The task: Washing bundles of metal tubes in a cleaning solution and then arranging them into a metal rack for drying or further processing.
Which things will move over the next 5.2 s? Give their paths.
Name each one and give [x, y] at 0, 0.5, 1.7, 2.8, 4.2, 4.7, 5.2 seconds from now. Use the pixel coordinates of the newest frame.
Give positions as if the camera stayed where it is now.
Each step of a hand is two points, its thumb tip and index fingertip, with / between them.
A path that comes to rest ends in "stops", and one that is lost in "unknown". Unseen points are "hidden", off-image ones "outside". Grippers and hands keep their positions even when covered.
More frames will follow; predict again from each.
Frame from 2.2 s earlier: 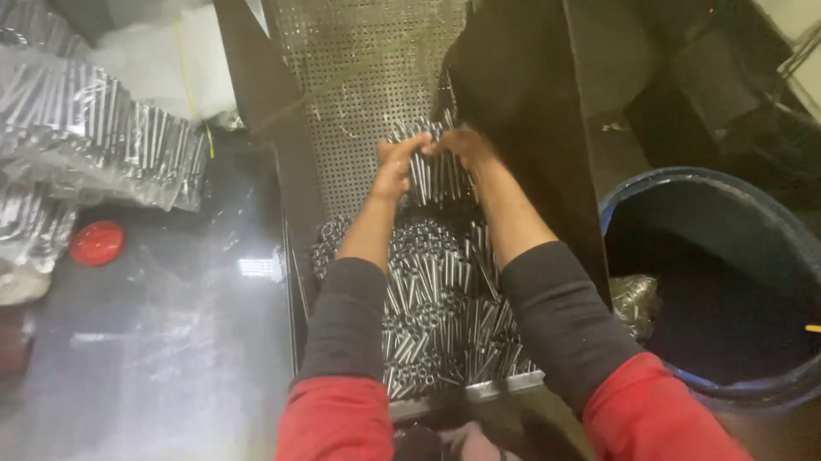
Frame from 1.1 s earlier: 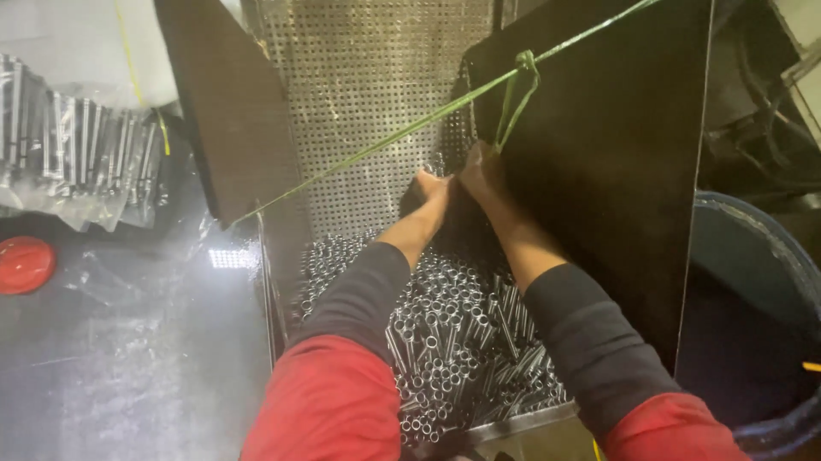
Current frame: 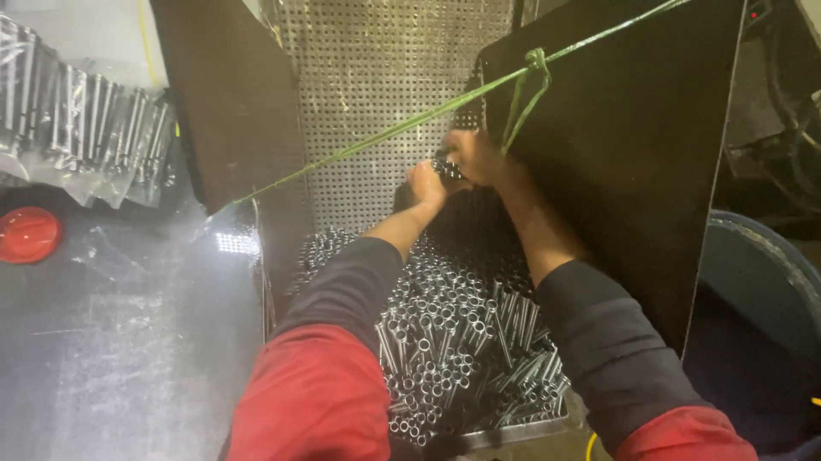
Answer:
bundle of metal tubes: [452, 173] [454, 191] [448, 182] [451, 179] [448, 161] hidden hidden
left hand: [429, 171]/[439, 175] [431, 198]/[427, 190] [432, 168]/[429, 167] [436, 181]/[426, 161] [449, 163]/[435, 162] unknown
right hand: [447, 155]/[448, 149] [454, 172]/[444, 153] [452, 175]/[463, 165] [443, 172]/[447, 154] [463, 157]/[454, 118] unknown

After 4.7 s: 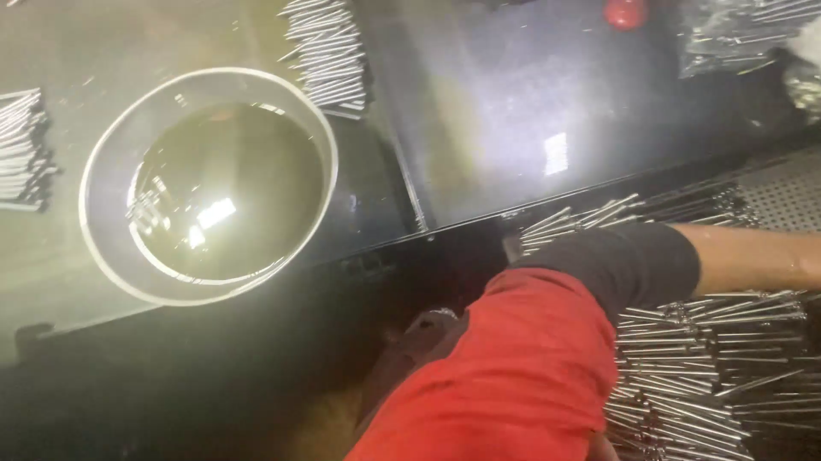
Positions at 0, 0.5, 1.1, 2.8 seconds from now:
bundle of metal tubes: hidden hidden [190, 185] [166, 135]

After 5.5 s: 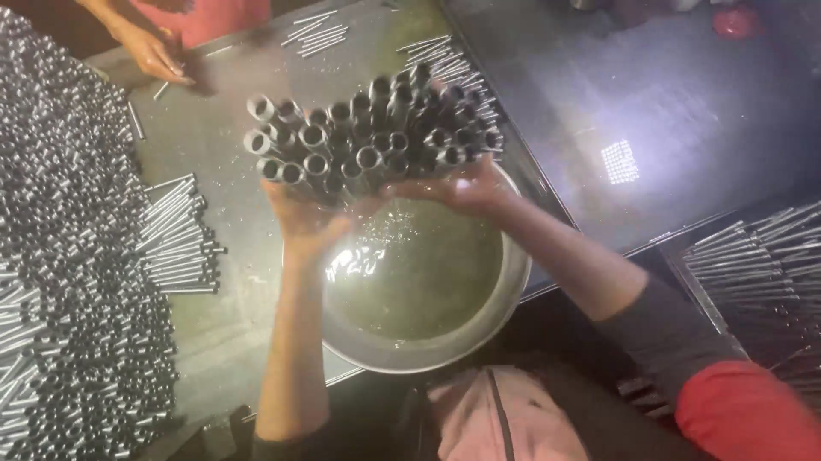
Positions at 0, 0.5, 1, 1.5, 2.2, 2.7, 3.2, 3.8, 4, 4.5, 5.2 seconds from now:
bundle of metal tubes: [372, 138] [539, 152] [645, 185] [663, 179] [650, 174] [639, 164] outside outside outside outside outside
left hand: [325, 150]/[355, 142] [566, 181]/[536, 152] [637, 176]/[629, 171] [661, 196]/[651, 161] [650, 196]/[636, 160] [627, 180]/[617, 158] outside outside outside outside outside
right hand: [447, 119]/[376, 153] [541, 192]/[543, 153] [640, 207]/[643, 172] [659, 197]/[667, 156] [653, 196]/[659, 159] [659, 176]/[669, 156] outside outside outside outside outside

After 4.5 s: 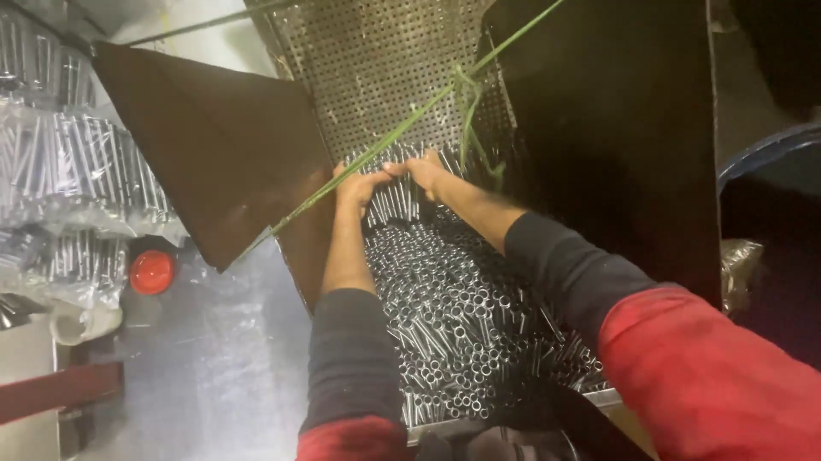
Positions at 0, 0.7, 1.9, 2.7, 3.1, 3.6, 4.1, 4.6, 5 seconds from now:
bundle of metal tubes: [395, 186] [388, 186] [409, 184] [410, 187] [415, 181] [406, 186] [406, 183] [398, 185] [409, 182]
left hand: [394, 176]/[358, 165] [371, 175]/[352, 170] [431, 188]/[430, 167] [433, 187]/[433, 165] [435, 178]/[438, 159] [437, 180]/[428, 139] [429, 169]/[411, 161] [433, 162]/[425, 157] [444, 160]/[432, 148]
right hand: [386, 172]/[414, 160] [377, 180]/[412, 165] [443, 170]/[446, 171] [472, 196]/[444, 198] [480, 173]/[480, 175] [456, 164]/[455, 167] [467, 156]/[469, 147] [457, 156]/[459, 151] [455, 153]/[462, 145]

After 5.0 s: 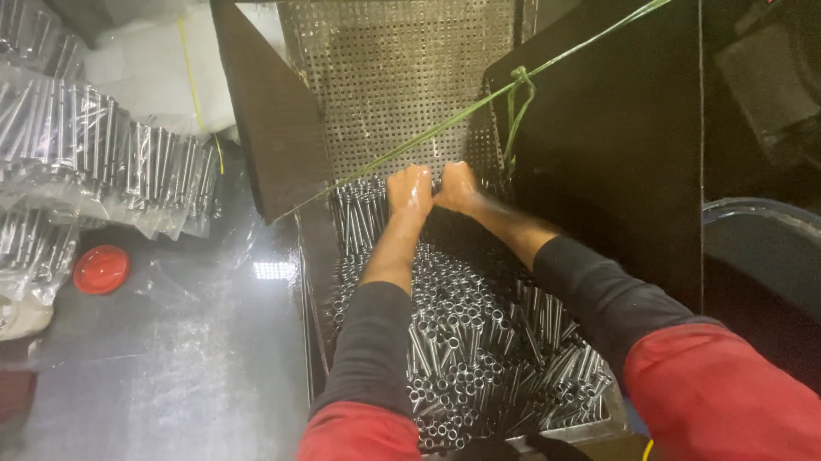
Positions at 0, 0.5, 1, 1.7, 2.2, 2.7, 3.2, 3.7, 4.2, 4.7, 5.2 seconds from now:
bundle of metal tubes: [395, 211] [391, 214] [387, 208] [388, 212] [378, 318] hidden hidden hidden hidden hidden hidden
left hand: [430, 196]/[421, 184] [417, 196]/[420, 184] [389, 200]/[361, 177] [375, 182]/[366, 180] [364, 368]/[373, 340] outside outside outside outside outside outside
right hand: [438, 192]/[445, 186] [446, 199]/[446, 192] [414, 222]/[393, 171] [392, 195]/[363, 172] unknown

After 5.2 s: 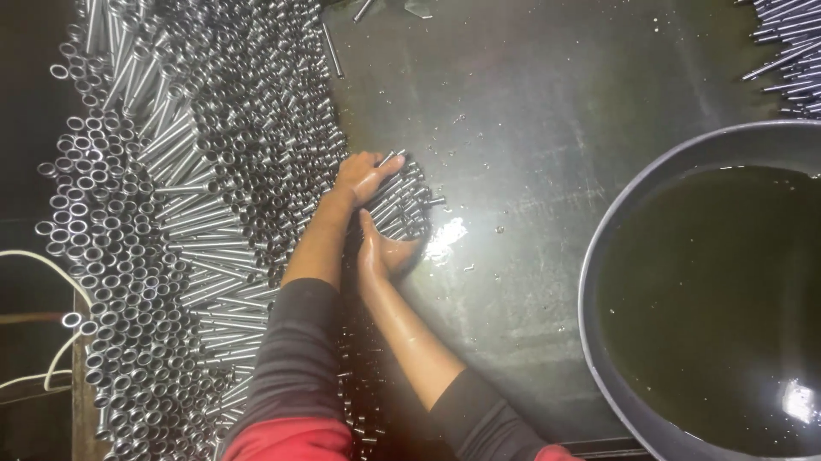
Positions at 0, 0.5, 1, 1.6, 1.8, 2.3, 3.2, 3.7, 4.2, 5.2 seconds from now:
bundle of metal tubes: [399, 202] [416, 223] [420, 220] [451, 232] [471, 275] [479, 347] [483, 345] [669, 431] outside outside
left hand: [402, 156]/[386, 170] [435, 189]/[422, 195] [435, 192]/[424, 189] [437, 185]/[433, 193] [396, 260]/[450, 232] [416, 352]/[468, 311] [412, 327]/[467, 301] [603, 347]/[650, 302] outside/[789, 274] [758, 301]/[730, 269]
right hand: [361, 200]/[420, 214] [377, 236]/[419, 225] [381, 230]/[423, 224] [403, 258]/[455, 231] [445, 305]/[497, 236] [451, 363]/[491, 292] [472, 356]/[520, 284] [577, 387]/[611, 287] [801, 276]/[819, 263] outside

